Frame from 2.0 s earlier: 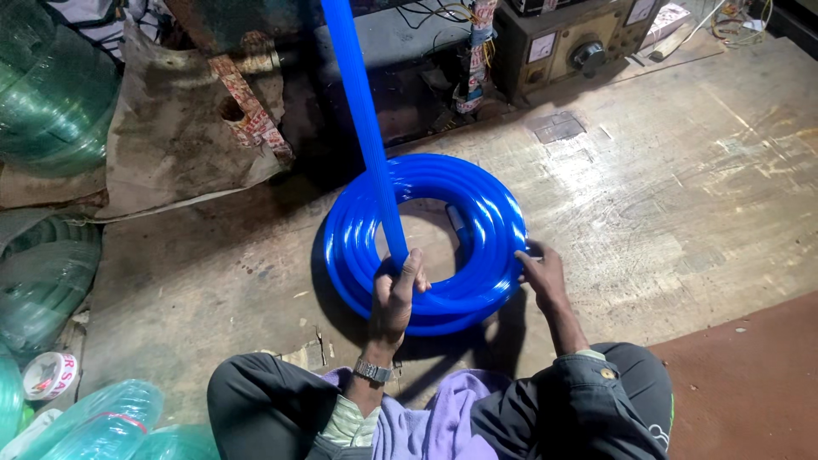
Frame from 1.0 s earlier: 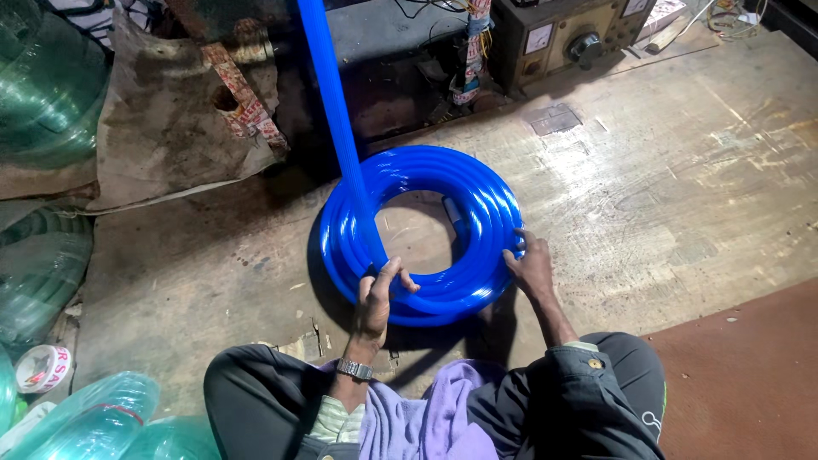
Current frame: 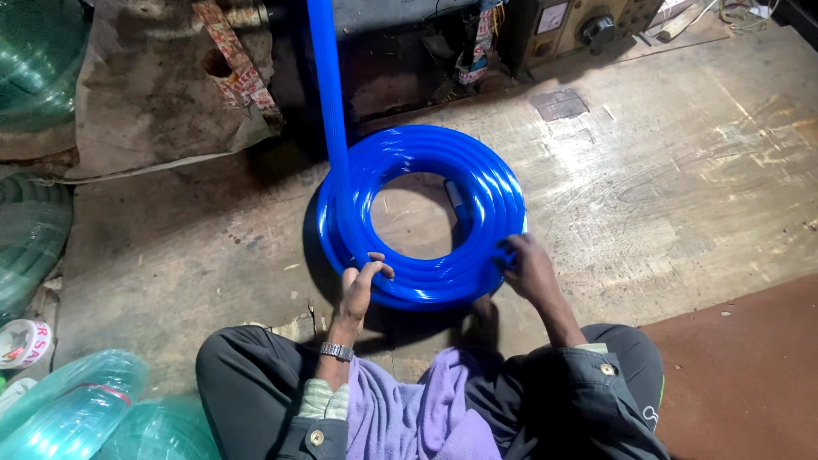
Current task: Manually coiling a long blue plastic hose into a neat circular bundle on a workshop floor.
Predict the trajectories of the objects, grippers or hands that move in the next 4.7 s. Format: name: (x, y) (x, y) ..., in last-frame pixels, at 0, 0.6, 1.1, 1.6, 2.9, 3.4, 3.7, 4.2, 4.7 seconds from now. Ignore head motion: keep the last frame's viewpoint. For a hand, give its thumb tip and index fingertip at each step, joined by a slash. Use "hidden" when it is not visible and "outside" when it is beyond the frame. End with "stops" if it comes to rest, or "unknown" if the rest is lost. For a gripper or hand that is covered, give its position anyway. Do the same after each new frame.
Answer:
blue plastic hose: (417, 160) (412, 161) (411, 161) (411, 163) (396, 166) stops
left hand: (381, 261)/(392, 271) (381, 269)/(391, 278) (366, 262)/(357, 256) (340, 219)/(316, 218) (333, 230)/(313, 212) (331, 221)/(313, 200) (336, 224)/(321, 200) (337, 221)/(322, 195) (337, 219)/(330, 193)
right hand: (493, 263)/(495, 246) (478, 298)/(472, 284) (471, 292)/(471, 282) (439, 305)/(444, 299) (397, 303)/(396, 301) (394, 294)/(391, 289) (378, 295)/(378, 291) (374, 296)/(374, 293) (382, 194)/(380, 176)

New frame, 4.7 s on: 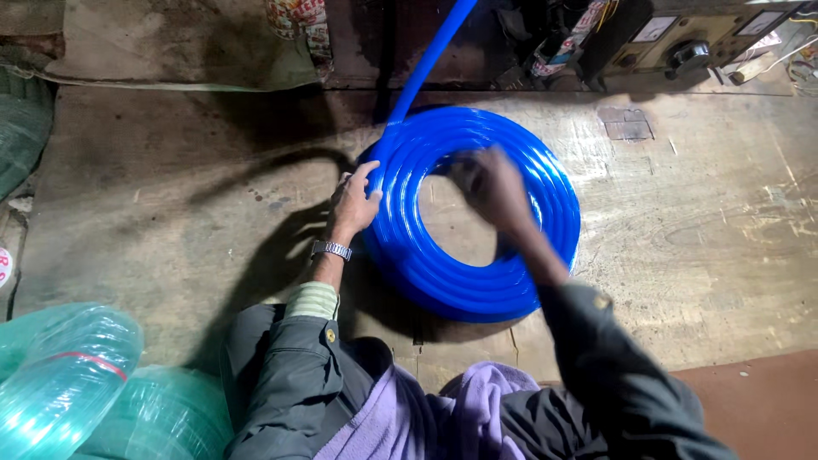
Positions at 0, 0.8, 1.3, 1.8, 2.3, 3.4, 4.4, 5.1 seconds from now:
blue plastic hose: (460, 143) (462, 147) (466, 150) stops
left hand: (380, 193)/(378, 163) (380, 191)/(384, 174) (375, 194)/(384, 171) (376, 189)/(382, 169) (377, 186)/(384, 169) (380, 193)/(386, 172) (367, 187)/(371, 169) (379, 209)/(368, 188)
right hand: (450, 183)/(454, 162) outside (589, 16)/(608, 3) (571, 56)/(586, 40) (590, 69)/(610, 60) (569, 102)/(590, 86) (573, 130)/(593, 117) (572, 140)/(586, 136)

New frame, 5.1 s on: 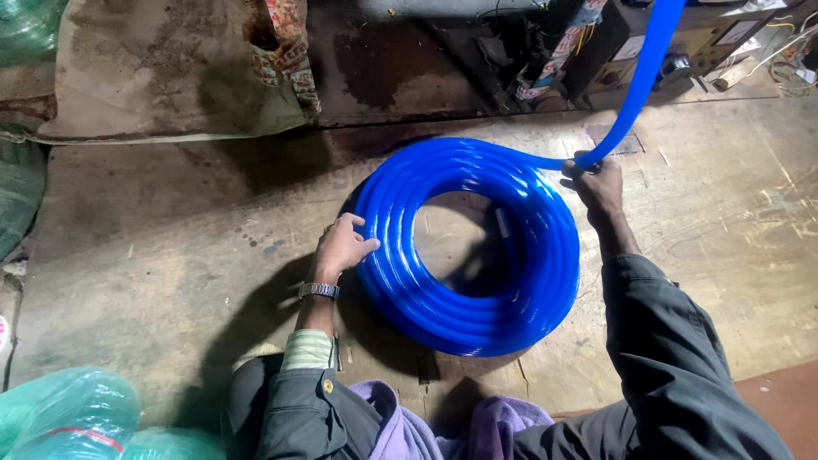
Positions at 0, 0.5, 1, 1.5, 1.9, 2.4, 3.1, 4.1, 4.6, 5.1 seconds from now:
blue plastic hose: (463, 178) (463, 177) (468, 176) (468, 176) (467, 178) (468, 180) (482, 183) (538, 201) (523, 194) (518, 200)
left hand: (374, 244)/(362, 223) (366, 220)/(363, 208) (378, 225)/(380, 205) (375, 226)/(378, 205) (375, 226)/(378, 206) (376, 229)/(378, 209) (386, 223)/(393, 215) (619, 161)/(583, 118) (572, 237)/(568, 208) (575, 294)/(586, 275)
right hand: (561, 161)/(574, 156) (579, 152)/(596, 144) (610, 155)/(624, 142) (617, 186)/(630, 176) (590, 212)/(606, 203) (581, 229)/(593, 219) (580, 251)/(588, 227) (560, 291)/(560, 271) (571, 285)/(572, 262) (578, 268)/(583, 269)

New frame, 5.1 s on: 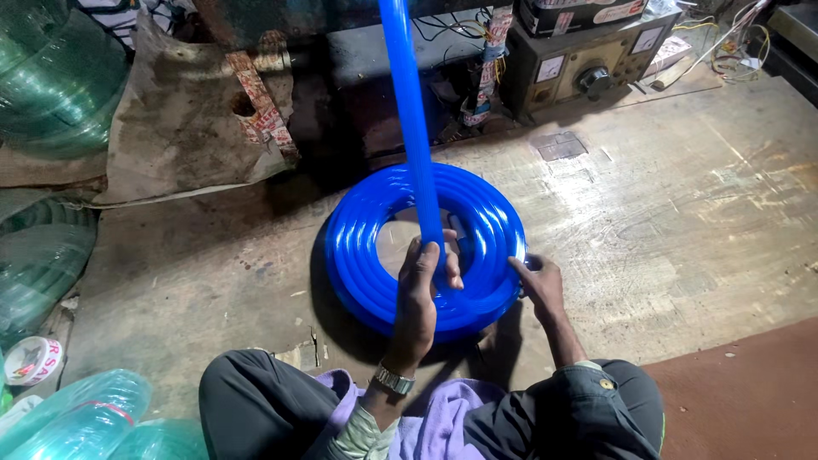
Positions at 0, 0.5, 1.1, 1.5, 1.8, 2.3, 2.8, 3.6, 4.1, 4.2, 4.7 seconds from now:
left hand: (425, 244)/(452, 236) (413, 257)/(437, 256) (409, 264)/(433, 267) (430, 268)/(438, 285) (428, 271)/(436, 290) (417, 280)/(427, 296) (412, 291)/(421, 308) (400, 301)/(410, 314) (382, 306)/(387, 310) (380, 307)/(375, 299) (357, 276)/(321, 275)
right hand: (508, 254)/(524, 257) (530, 240)/(538, 235) (520, 254)/(529, 253) (516, 259)/(526, 254) (513, 267)/(524, 254) (516, 275)/(528, 249) (508, 293)/(529, 260) (487, 307)/(527, 274) (486, 305)/(528, 275) (487, 306)/(528, 275) (484, 325)/(483, 316)

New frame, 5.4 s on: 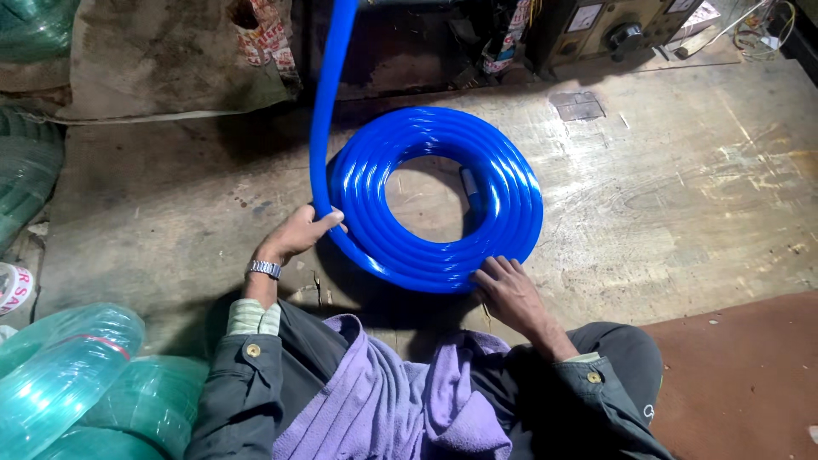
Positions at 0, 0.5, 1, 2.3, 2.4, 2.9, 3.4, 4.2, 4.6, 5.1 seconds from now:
blue plastic hose: (431, 143) (431, 144) (425, 145) (419, 145) (417, 144) (419, 143) (412, 141) (416, 139) stops
left hand: (348, 212)/(340, 228) (344, 217)/(343, 208) (345, 211)/(332, 205) (341, 197)/(327, 185) (339, 194)/(325, 186) (334, 185)/(325, 185) (336, 185)/(327, 176) (334, 183)/(334, 161) stops
right hand: (476, 293)/(480, 285) (461, 301)/(463, 292) (446, 297)/(440, 290) (408, 302)/(406, 298) (403, 298)/(404, 295) (399, 293)/(399, 284) (411, 141)/(411, 131) outside outside (474, 25)/(486, 14)

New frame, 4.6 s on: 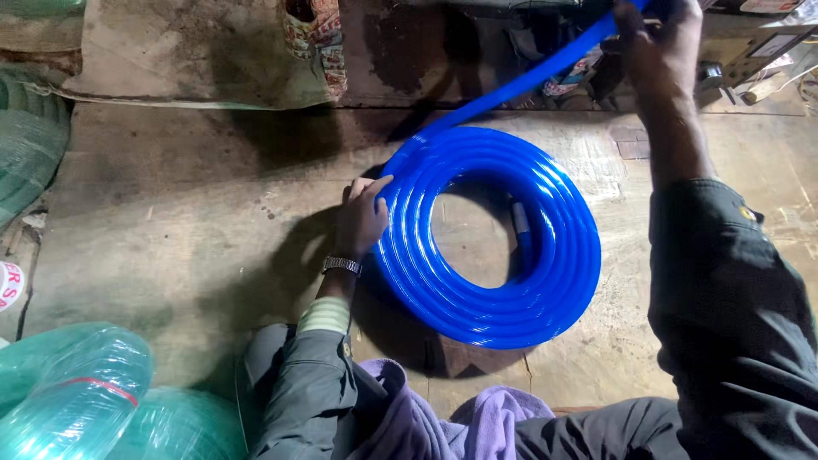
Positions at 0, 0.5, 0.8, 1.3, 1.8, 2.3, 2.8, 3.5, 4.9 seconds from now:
blue plastic hose: (483, 166) (488, 168) (489, 168) (491, 168) (492, 169) (491, 170) (493, 169) (489, 167) (503, 168)
left hand: (380, 199)/(389, 176) (379, 202)/(386, 177) (381, 202)/(388, 179) (382, 203)/(389, 179) (380, 202)/(388, 179) (381, 200)/(387, 178) (381, 200)/(390, 178) (369, 187)/(381, 172) (385, 197)/(391, 177)
right hand: (618, 6)/outside (581, 50)/(601, 41) (596, 59)/(616, 50) (576, 80)/(592, 67) (593, 85)/(616, 77) (598, 109)/(610, 88) (580, 120)/(599, 106) (581, 132)/(597, 118) (649, 146)/(664, 132)

